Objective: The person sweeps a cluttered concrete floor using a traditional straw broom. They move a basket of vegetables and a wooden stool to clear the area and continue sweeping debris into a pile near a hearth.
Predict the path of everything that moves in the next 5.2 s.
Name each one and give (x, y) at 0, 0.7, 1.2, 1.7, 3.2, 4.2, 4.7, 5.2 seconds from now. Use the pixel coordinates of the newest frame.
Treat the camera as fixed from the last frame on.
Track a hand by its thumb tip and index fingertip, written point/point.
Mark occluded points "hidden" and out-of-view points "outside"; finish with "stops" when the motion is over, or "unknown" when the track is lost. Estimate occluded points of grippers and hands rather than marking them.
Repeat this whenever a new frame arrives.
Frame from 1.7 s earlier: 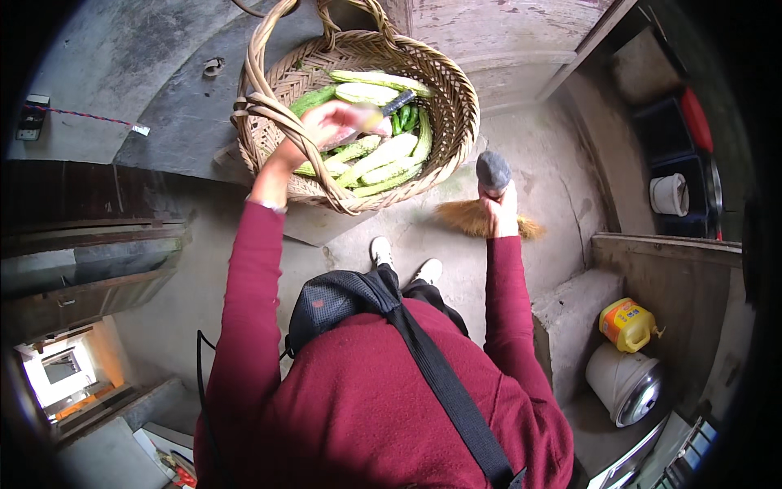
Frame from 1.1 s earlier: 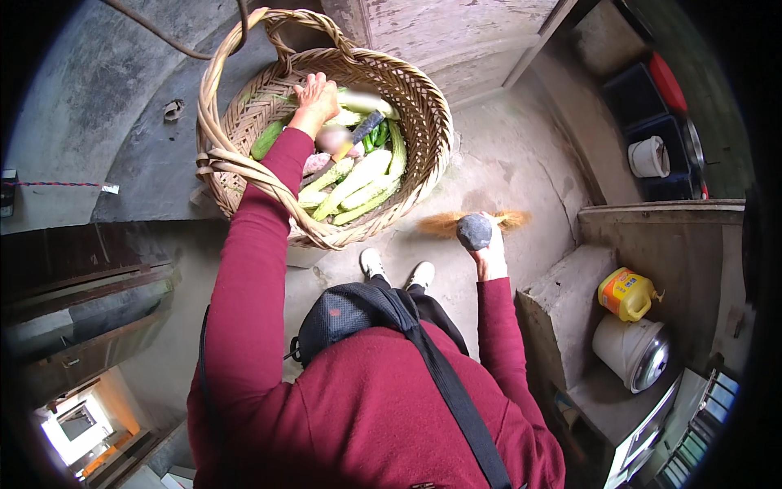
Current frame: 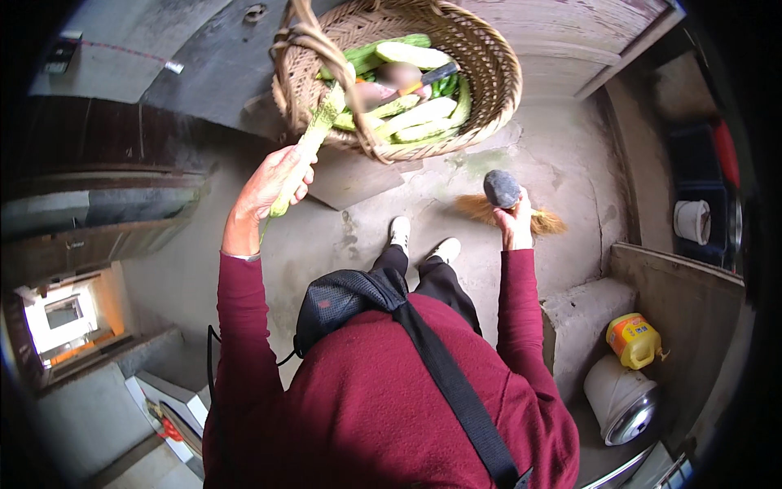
straw broom: (507, 205) (462, 288) (455, 312) (455, 312) (455, 312) (499, 326) (512, 338) (500, 333)
long pale bitter gourd with stem: (312, 141) (411, 274) (457, 331) (471, 301) (478, 288) (460, 424) (544, 488) hidden
left hand: (300, 145)/(314, 162) (386, 281)/(380, 260) (428, 313)/(437, 293) (467, 291)/(481, 276) (473, 283)/(470, 278) (505, 358)/(499, 358) (520, 369)/(515, 366) (510, 363)/(505, 364)
right hand: (518, 183)/(513, 179) (456, 296)/(442, 297) (493, 350)/(518, 352) (481, 303)/(487, 300) (469, 288)/(478, 277) (464, 419)/(464, 417) (542, 482)/(537, 477) (511, 376)/(501, 367)

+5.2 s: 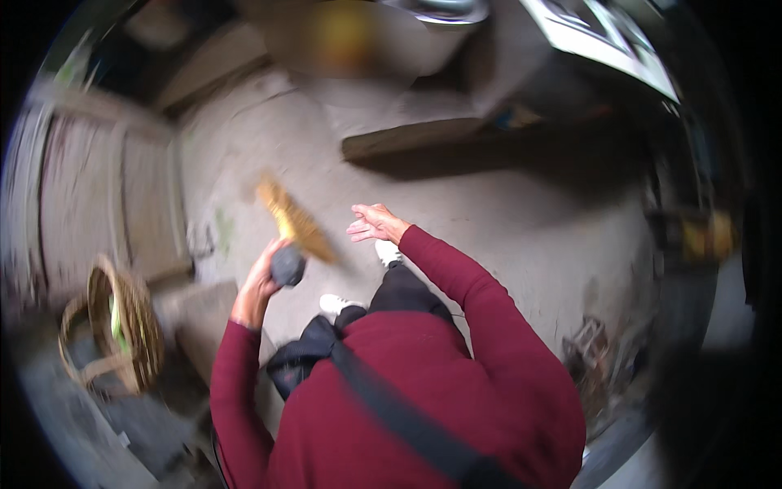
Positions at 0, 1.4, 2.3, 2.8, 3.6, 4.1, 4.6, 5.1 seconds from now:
straw broom: (290, 236) (277, 239) (207, 193) (232, 177) (210, 172) (195, 147) (224, 165) (231, 177)
left hand: (284, 237)/(294, 239) (226, 365)/(227, 359) (141, 318)/(131, 310) (141, 319)/(132, 308) (144, 318)/(136, 311) (146, 322)/(136, 315) (145, 322)/(135, 315) (143, 319)/(132, 309)
right hand: (357, 205)/(358, 215) (271, 273)/(276, 268) (198, 210)/(202, 209) (218, 192)/(226, 195) (196, 185)/(200, 189) (186, 155)/(191, 158) (195, 171)/(193, 179) (206, 181)/(199, 192)

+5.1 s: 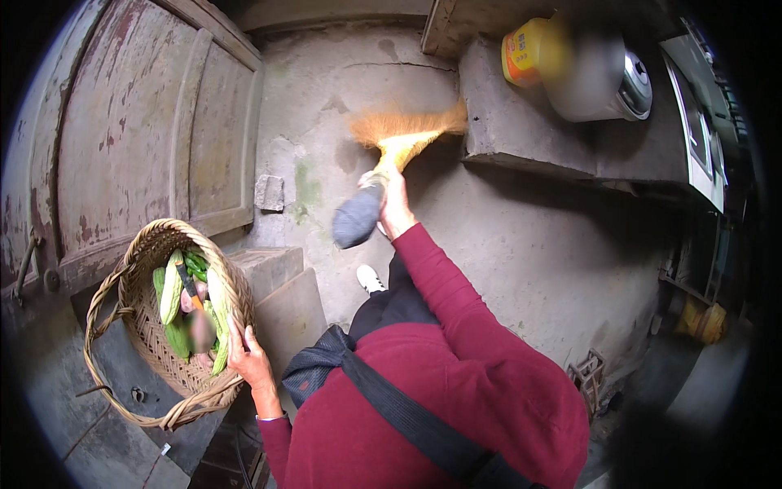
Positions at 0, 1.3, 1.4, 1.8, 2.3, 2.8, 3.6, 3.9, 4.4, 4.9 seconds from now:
straw broom: (393, 159) (382, 249) (378, 250) (376, 226) (379, 259) (455, 325) (510, 349) (464, 361) (496, 376) (529, 340)
wicker basket of vegetables: (177, 315) (182, 325) (182, 325) (186, 329) (189, 335) (192, 345) (200, 354) (201, 354) (203, 361) (202, 365)
left hand: (248, 329)/(229, 315) (247, 325)/(231, 308) (247, 325)/(231, 308) (245, 321)/(227, 306) (238, 309)/(225, 296) (238, 299)/(223, 284) (233, 293)/(223, 279) (233, 289)/(207, 274) (239, 293)/(208, 275) (249, 279)/(205, 270)
right hand: (386, 162)/(370, 172) (387, 251)/(349, 261) (378, 254)/(343, 262) (369, 245)/(364, 246) (375, 278)/(372, 276) (441, 332)/(441, 326) (496, 356)/(496, 352) (453, 387)/(456, 377) (478, 392)/(482, 385) (521, 361)/(514, 352)

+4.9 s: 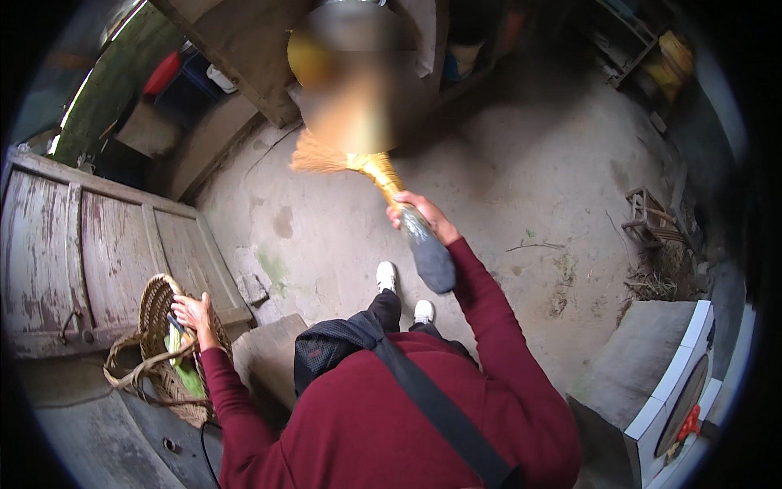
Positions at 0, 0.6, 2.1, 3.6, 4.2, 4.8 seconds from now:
straw broom: (381, 175) (359, 106) (503, 163) (505, 91) (591, 148) (528, 60)
wicker basket of vegetables: (175, 348) (161, 311) (161, 311) hidden hidden hidden
left hand: (205, 295)/(174, 294) (238, 241)/(217, 225) (335, 209)/(332, 202) (412, 108)/(410, 107) (433, 98)/(431, 97) (454, 76)/(454, 76)
right hand: (403, 197)/(397, 200) (371, 124)/(364, 135) (496, 180)/(496, 181) (508, 99)/(504, 101) (577, 149)/(579, 154) (531, 70)/(531, 73)

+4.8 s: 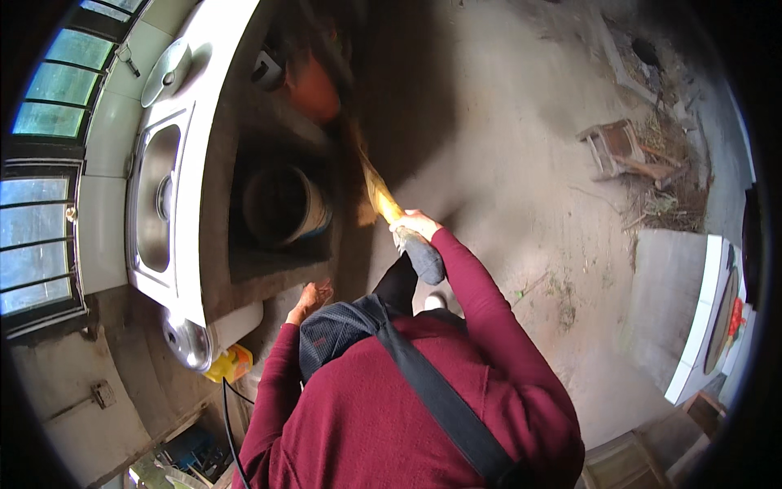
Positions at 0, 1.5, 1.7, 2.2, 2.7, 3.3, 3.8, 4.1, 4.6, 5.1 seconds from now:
straw broom: (385, 204) (542, 85) (479, 43) (453, 28) outside outside outside outside (539, 4) (455, 10)
left hand: (331, 291)/(330, 281) (385, 149)/(382, 144) (367, 150)/(367, 148) (364, 85)/(363, 84) (367, 75)/(367, 75) (399, 52)/(397, 53) (401, 45)/(399, 47) (398, 40)/(398, 41) (402, 41)/(400, 42) (393, 38)/(393, 39)
right hand: (400, 226)/(403, 222) (535, 101)/(538, 102) (484, 63)/(485, 64) (464, 39)/(464, 41) outside outside outside outside (528, 7)/(531, 12) (466, 20)/(465, 25)

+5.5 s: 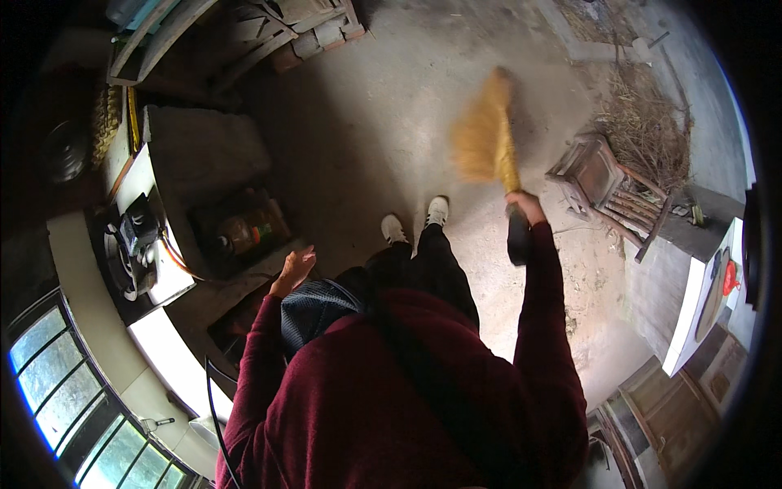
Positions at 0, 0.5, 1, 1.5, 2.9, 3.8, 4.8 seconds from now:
straw broom: (505, 165) (451, 102) (445, 43) (454, 7) (549, 124) (472, 276) (532, 287)
left hand: (313, 258)/(312, 247) (313, 242)/(313, 235) (361, 164)/(357, 157) (356, 152)/(351, 143) (387, 53)/(390, 52) (549, 136)/(552, 141) (635, 214)/(638, 222)
right hand: (507, 195)/(508, 196) (456, 139)/(455, 141) (439, 63)/(438, 65) (460, 19)/(459, 24) (521, 148)/(528, 150) (422, 254)/(420, 263) (526, 256)/(521, 269)

